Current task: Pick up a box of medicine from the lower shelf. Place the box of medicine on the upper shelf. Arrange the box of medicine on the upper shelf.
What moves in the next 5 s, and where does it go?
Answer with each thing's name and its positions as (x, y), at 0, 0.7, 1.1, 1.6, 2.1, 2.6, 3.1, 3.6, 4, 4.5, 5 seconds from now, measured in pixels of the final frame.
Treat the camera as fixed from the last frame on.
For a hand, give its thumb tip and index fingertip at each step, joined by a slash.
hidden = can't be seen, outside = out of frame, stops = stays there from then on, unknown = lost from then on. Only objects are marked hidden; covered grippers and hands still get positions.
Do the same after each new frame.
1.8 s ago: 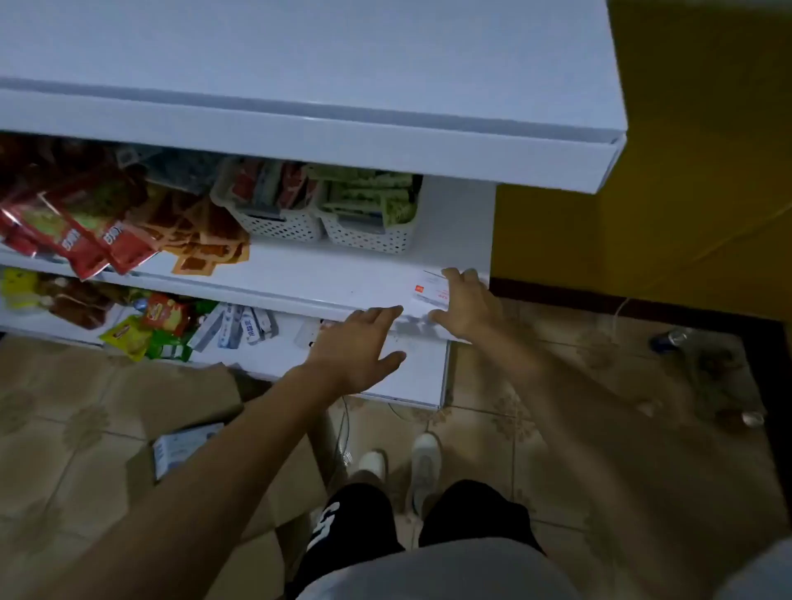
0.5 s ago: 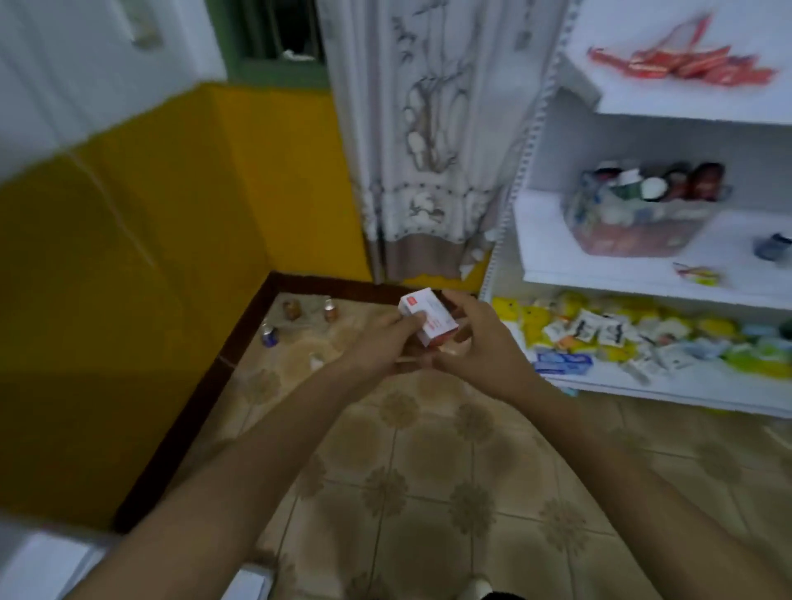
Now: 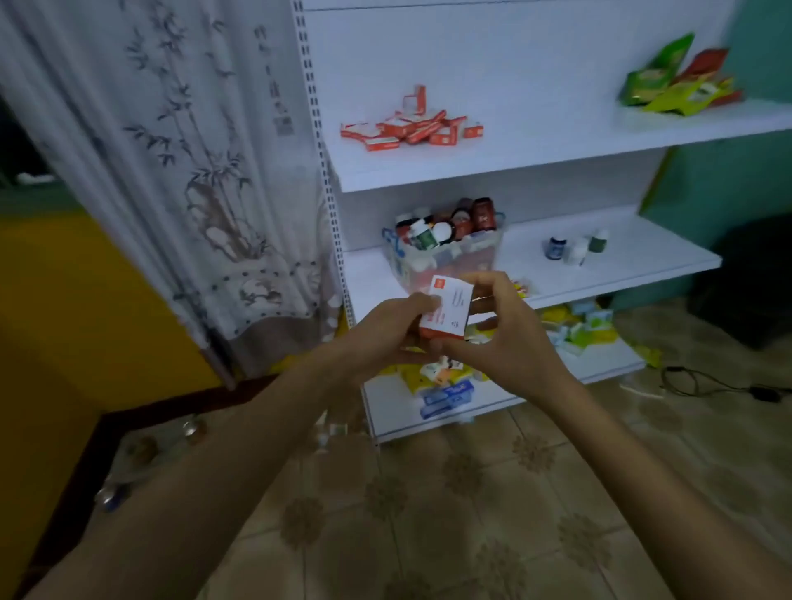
white and red medicine box: (447, 307) (590, 137) (600, 114) (572, 114) (562, 115) (562, 110) (576, 105) stops
white and red medicine box: hidden (435, 152) (435, 152) (435, 152) (435, 152) (435, 152) (452, 146) (469, 139) (497, 107) (571, 62) (597, 66)
left hand: (435, 300)/(449, 311) (569, 99)/(569, 102) (598, 98)/(590, 82) (590, 102)/(577, 90) (578, 112)/(567, 97) (576, 107)/(563, 95) (511, 114)/(497, 98) (491, 130)/(474, 114) (509, 108)/(498, 91) (573, 57)/(571, 66) (599, 45)/(592, 51)
right hand: (430, 339)/(457, 282) (565, 127)/(602, 93) (590, 103)/(623, 75) (581, 102)/(591, 91) (576, 103)/(576, 99) (570, 103)/(572, 89) (492, 105)/(485, 99) (477, 133)/(470, 117) (498, 106)/(503, 82) (575, 70)/(582, 43) (609, 67)/(607, 48)

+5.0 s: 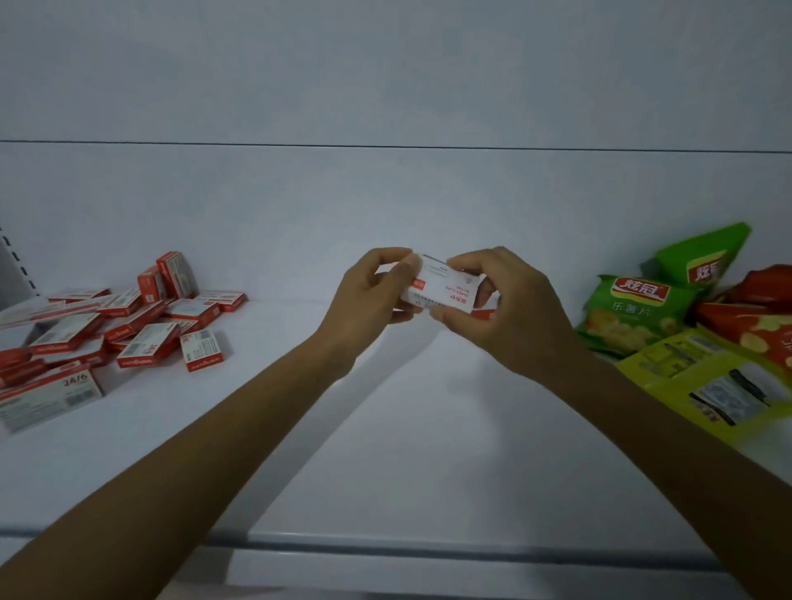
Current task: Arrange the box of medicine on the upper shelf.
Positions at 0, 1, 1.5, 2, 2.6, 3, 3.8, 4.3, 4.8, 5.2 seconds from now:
white and red medicine box: (441, 285) (443, 364) (430, 305) (434, 307) (450, 311) (466, 308) (477, 307) stops
slim red and white printed box: (200, 349) (200, 349) (200, 349) (200, 349) (200, 349) (200, 349) (200, 349) (218, 342) (262, 359) (355, 328)
left hand: (412, 254)/(418, 257) (407, 312)/(412, 320) (417, 322)/(417, 303) (430, 341)/(425, 309) (434, 344)/(428, 313) (433, 348)/(429, 315) (399, 329)/(395, 299) (180, 395)/(198, 357) (211, 373)/(231, 330) (329, 346)/(328, 290)
right hand: (431, 307)/(451, 258) (438, 367)/(444, 340) (415, 324)/(418, 314) (441, 327)/(440, 298) (434, 328)/(442, 303) (459, 325)/(478, 291) (390, 331)/(395, 307) (180, 360)/(193, 323) (247, 378)/(250, 347) (369, 311)/(348, 327)

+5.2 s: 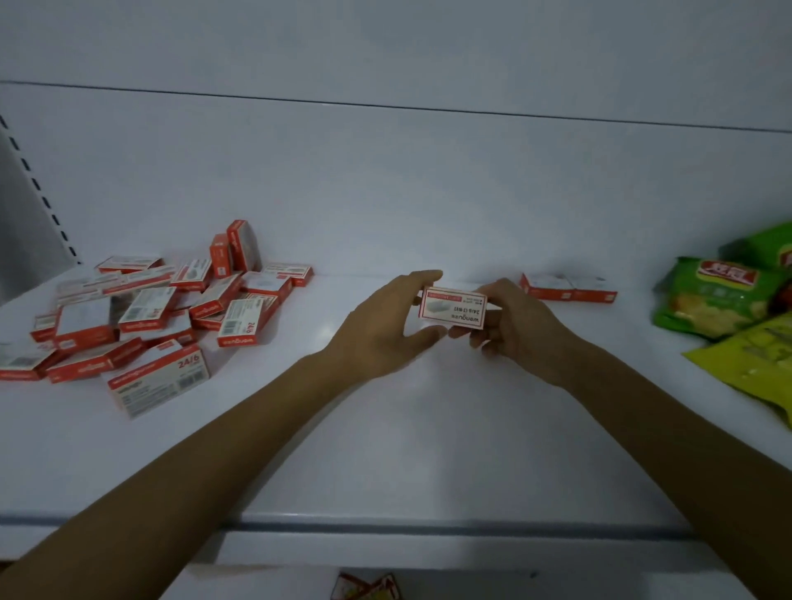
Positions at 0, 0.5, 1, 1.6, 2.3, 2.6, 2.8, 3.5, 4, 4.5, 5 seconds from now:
slim red and white printed box: (453, 308) (439, 285) (447, 254) (433, 284) (427, 314) (438, 281) (438, 280) (450, 283) stops
slim red and white printed box: (161, 381) (161, 381) (161, 381) (161, 381) (161, 381) (161, 381) (161, 381) (161, 381) (174, 374) (344, 290) (447, 268)
left hand: (442, 328)/(437, 269) (431, 304)/(418, 266) (435, 311)/(432, 257) (423, 297)/(407, 255) (433, 325)/(419, 282) (428, 325)/(418, 281) (423, 324)/(413, 282) (194, 390)/(160, 334) (135, 413)/(100, 346) (360, 308)/(347, 257) (460, 289)/(451, 244)
right hand: (480, 292)/(451, 307) (457, 278)/(438, 286) (449, 245)/(438, 245) (425, 290)/(423, 256) (431, 327)/(421, 312) (440, 296)/(436, 280) (437, 298)/(438, 277) (221, 371)/(204, 316) (187, 370)/(185, 346) (338, 274)/(342, 280) (473, 265)/(458, 255)

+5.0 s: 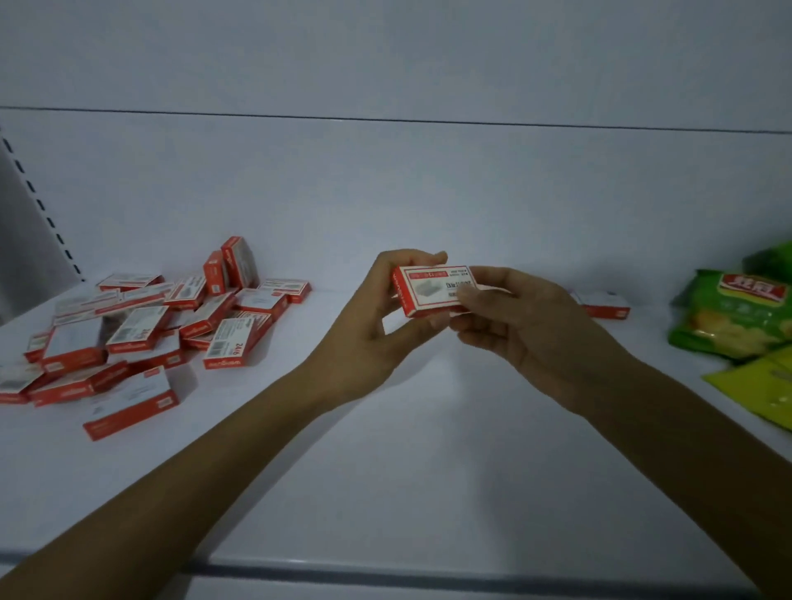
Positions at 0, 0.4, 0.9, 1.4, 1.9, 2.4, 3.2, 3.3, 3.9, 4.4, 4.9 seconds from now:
slim red and white printed box: (437, 288) (460, 300) (472, 340) (460, 314) (456, 285) (443, 289) (456, 288) stops
slim red and white printed box: (230, 341) (230, 341) (230, 341) (230, 341) (230, 341) (230, 341) (230, 341) (230, 341) (236, 336) (226, 316) (109, 330)
left hand: (448, 313)/(439, 264) (448, 321)/(456, 276) (480, 384)/(474, 300) (445, 334)/(433, 295) (434, 342)/(422, 300) (434, 343)/(422, 300) (375, 353)/(366, 308) (341, 365)/(337, 324) (191, 406)/(200, 359) (203, 351)/(198, 287) (81, 362)/(74, 306)
right hand: (462, 287)/(448, 274) (482, 293)/(468, 280) (448, 351)/(447, 322) (455, 339)/(471, 282) (453, 299)/(462, 273) (455, 305)/(454, 288) (394, 309)/(387, 291) (350, 324)/(344, 301) (228, 347)/(220, 318) (247, 304)/(222, 308) (190, 337)/(187, 335)

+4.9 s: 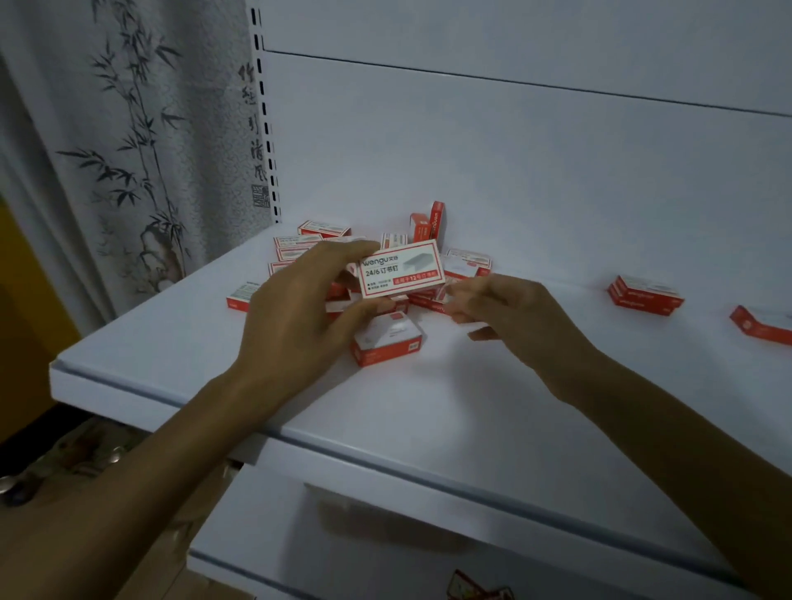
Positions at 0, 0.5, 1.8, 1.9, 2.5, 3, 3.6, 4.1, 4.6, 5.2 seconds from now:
slim red and white printed box: (642, 303) (642, 303) (642, 303) (642, 303) (642, 303) (642, 303) (642, 303) (642, 303) (642, 303) (658, 308)
slim red and white printed box: (647, 291) (647, 291) (647, 291) (647, 291) (647, 291) (647, 291) (632, 291) (628, 280) (649, 288) (656, 287)
slim red and white printed box: (400, 270) (371, 307) (391, 305) (412, 302) (689, 288) (673, 334) (655, 323) (655, 323) (660, 321) (713, 320)
left hand: (388, 295)/(376, 242) (363, 332)/(352, 282) (379, 313)/(376, 286) (401, 309)/(396, 281) (673, 305)/(679, 238) (673, 338)/(650, 307) (647, 323)/(616, 271) (646, 318)/(620, 264) (649, 327)/(638, 280) (676, 333)/(658, 290)
right hand: (454, 291)/(445, 288) (401, 362)/(393, 312) (413, 346)/(414, 298) (417, 334)/(425, 262) (686, 314)/(693, 263) (685, 330)/(679, 304) (653, 294)/(643, 281) (648, 280)/(642, 275) (678, 327)/(672, 312) (718, 322)/(698, 319)

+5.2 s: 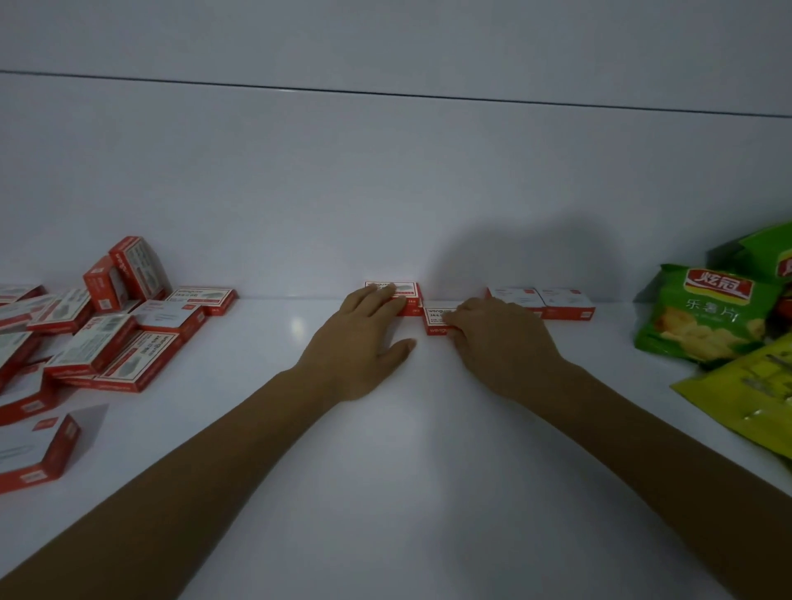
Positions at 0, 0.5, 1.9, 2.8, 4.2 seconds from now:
slim red and white printed box: (408, 309) (393, 308) (386, 307) (375, 308) (375, 308)
slim red and white printed box: (395, 291) (376, 290) stops
slim red and white printed box: (443, 317) (418, 303) (420, 304) (427, 304) (427, 304)
white and red medicine box: (35, 453) (35, 453) (35, 453) (22, 452) (409, 370)
left hand: (414, 338)/(402, 291) (411, 334)/(390, 291) (385, 328)/(379, 308) outside (388, 383)/(385, 348)
right hand: (449, 318)/(443, 314) (425, 313)/(421, 303) (434, 306)/(429, 297) (2, 445)/(18, 391) (378, 423)/(403, 329)

